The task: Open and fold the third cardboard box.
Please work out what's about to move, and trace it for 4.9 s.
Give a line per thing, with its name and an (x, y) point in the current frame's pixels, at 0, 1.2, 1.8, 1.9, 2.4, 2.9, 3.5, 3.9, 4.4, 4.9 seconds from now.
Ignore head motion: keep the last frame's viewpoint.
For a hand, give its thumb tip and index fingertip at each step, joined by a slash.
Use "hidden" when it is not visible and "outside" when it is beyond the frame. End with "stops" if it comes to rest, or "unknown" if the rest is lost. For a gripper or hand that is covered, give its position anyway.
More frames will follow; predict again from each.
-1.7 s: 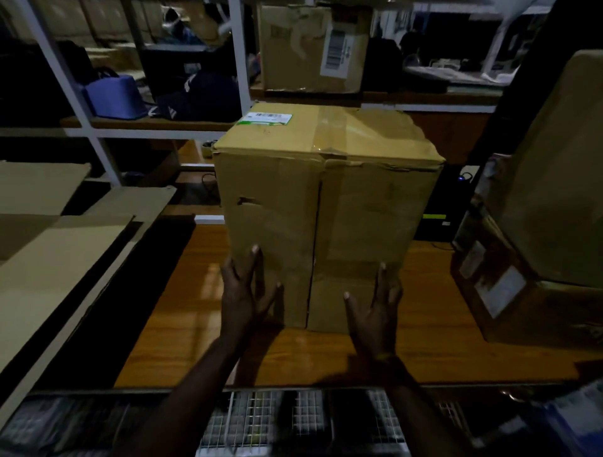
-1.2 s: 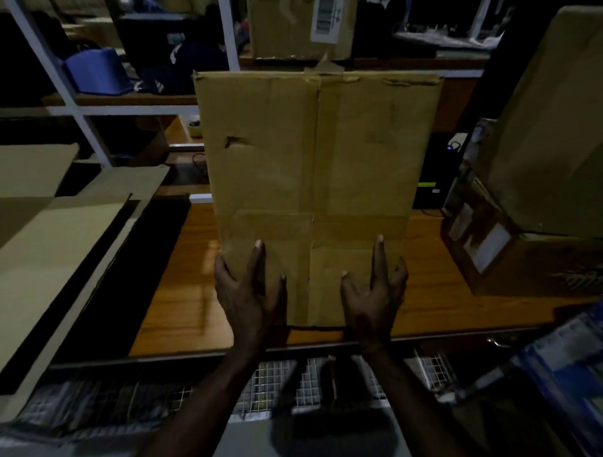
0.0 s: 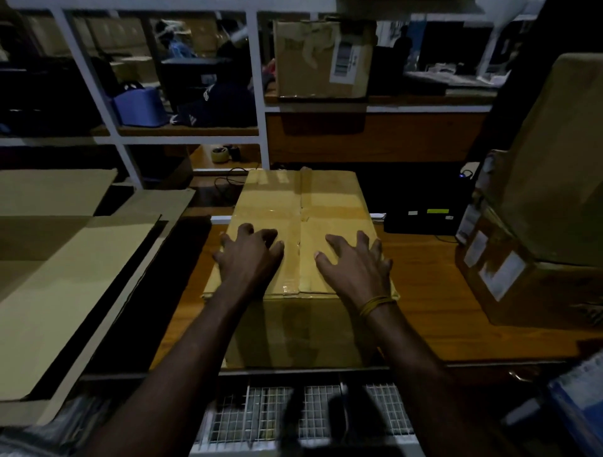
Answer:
plain brown cardboard box: (301, 264) (284, 256) (315, 249) (317, 251) (320, 257) (311, 252) (320, 246) (312, 246) (304, 256) (300, 255)
left hand: (281, 242)/(273, 230) (333, 215)/(335, 189) (381, 255)/(406, 231) (382, 254)/(404, 242) (370, 242)/(385, 230) (312, 274)/(304, 242) (215, 223)/(197, 197) (178, 254)/(169, 232) (200, 273)/(199, 264) (217, 258)/(215, 240)
right hand: (319, 251)/(333, 232) (337, 237)/(343, 208) (374, 265)/(418, 246) (376, 268)/(415, 254) (367, 268)/(384, 256) (313, 256)/(314, 231) (231, 248)/(227, 178) (204, 268)/(184, 222) (208, 267)/(199, 257) (241, 246)/(248, 228)

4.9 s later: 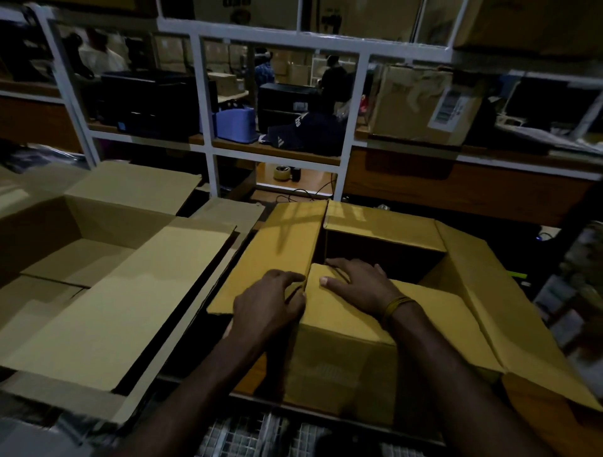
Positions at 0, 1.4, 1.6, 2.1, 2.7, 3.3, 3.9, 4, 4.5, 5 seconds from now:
plain brown cardboard box: (386, 302) (389, 355) (386, 348) (388, 340) (397, 391) (392, 368) (387, 343) (386, 333) (378, 317) (377, 325)
left hand: (305, 289)/(302, 268) (361, 420)/(370, 376) (339, 432)/(357, 351) (346, 380)/(359, 329) outside/(361, 431) (373, 379)/(385, 314) (387, 283)/(393, 231) (387, 269)/(394, 220) (375, 252)/(383, 217) (373, 242)/(378, 224)
right hand: (323, 278)/(328, 260) (399, 426)/(400, 371) (396, 450)/(402, 365) (410, 394)/(414, 352) outside (395, 375)/(407, 312) (408, 294)/(433, 243) (411, 277)/(432, 228) (408, 263)/(409, 227) (415, 245)/(414, 235)

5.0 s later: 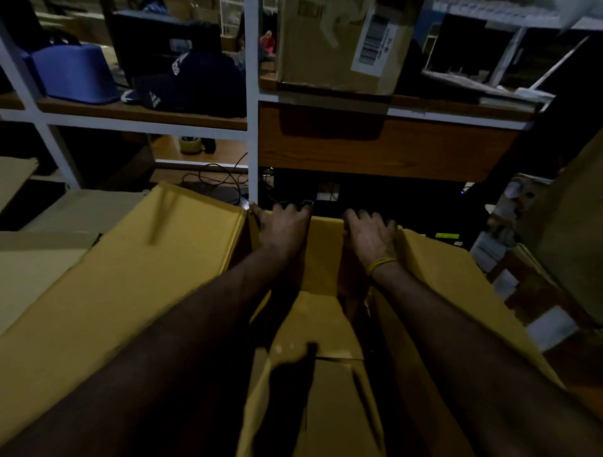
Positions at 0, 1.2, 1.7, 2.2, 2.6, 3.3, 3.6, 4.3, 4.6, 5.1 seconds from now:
plain brown cardboard box: (316, 335) (336, 445) outside outside outside outside hidden hidden hidden hidden
left hand: (301, 231)/(305, 206) (273, 379)/(231, 325) outside outside outside outside unknown
right hand: (351, 227)/(349, 215) (419, 403)/(437, 352) outside outside outside outside unknown

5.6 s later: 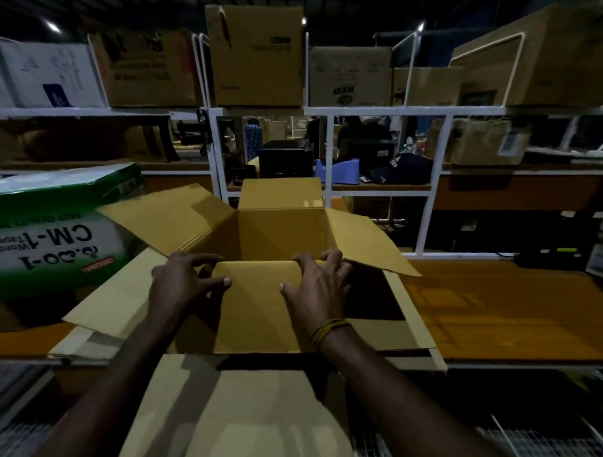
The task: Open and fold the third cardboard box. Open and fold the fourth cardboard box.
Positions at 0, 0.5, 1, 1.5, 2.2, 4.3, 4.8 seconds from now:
plain brown cardboard box: (273, 259) (266, 291) (271, 298) (265, 303) (348, 270) stops
left hand: (231, 280)/(220, 259) (209, 314)/(210, 305) (216, 317)/(215, 308) (330, 319)/(321, 293) (570, 338)/(558, 309) outside unknown
right hand: (282, 282)/(295, 257) (272, 327)/(290, 290) (281, 344)/(301, 297) (354, 325)/(364, 294) (598, 342)/(600, 316) outside unknown

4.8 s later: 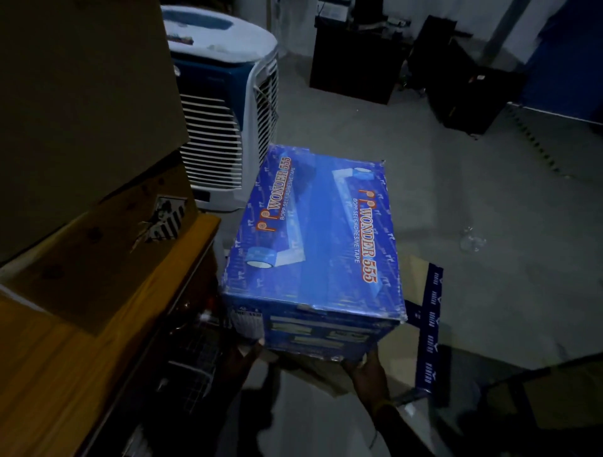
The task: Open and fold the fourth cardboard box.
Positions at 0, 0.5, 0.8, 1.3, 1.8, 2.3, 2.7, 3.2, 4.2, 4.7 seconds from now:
blue printed Wonder 555 tape carton: (325, 254) (343, 264) (371, 269) (400, 307) hidden hidden hidden hidden hidden hidden

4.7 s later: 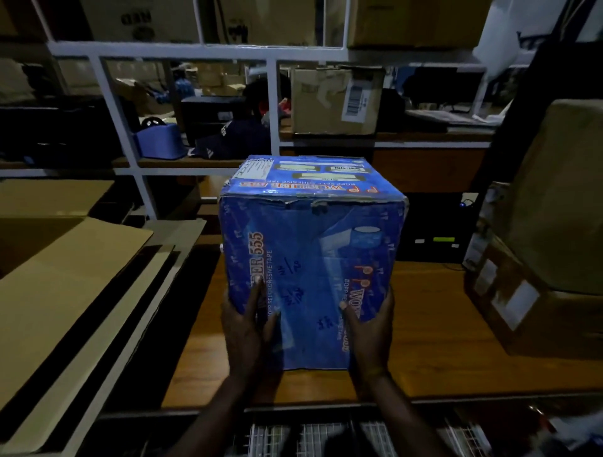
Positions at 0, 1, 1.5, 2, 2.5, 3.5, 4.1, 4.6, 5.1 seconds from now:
blue printed Wonder 555 tape carton: (311, 262) (310, 277) (302, 311) (305, 313) (309, 320) (315, 315) (315, 315) (339, 323) (319, 310)
left hand: (277, 309)/(257, 278) (283, 247)/(278, 231) (289, 270)/(273, 249) (310, 267)/(312, 250) (348, 225)/(347, 194) (402, 291)/(414, 280) (338, 317)/(321, 278) (266, 284)/(262, 241) (183, 306)/(172, 288)
right hand: (342, 303)/(385, 283) (343, 253)/(373, 233) (325, 275)/(360, 254) (309, 293)/(334, 258) (357, 246)/(361, 223) (426, 304)/(424, 308) (334, 303)/(337, 261) (276, 282)/(269, 226) (214, 320)/(203, 281)

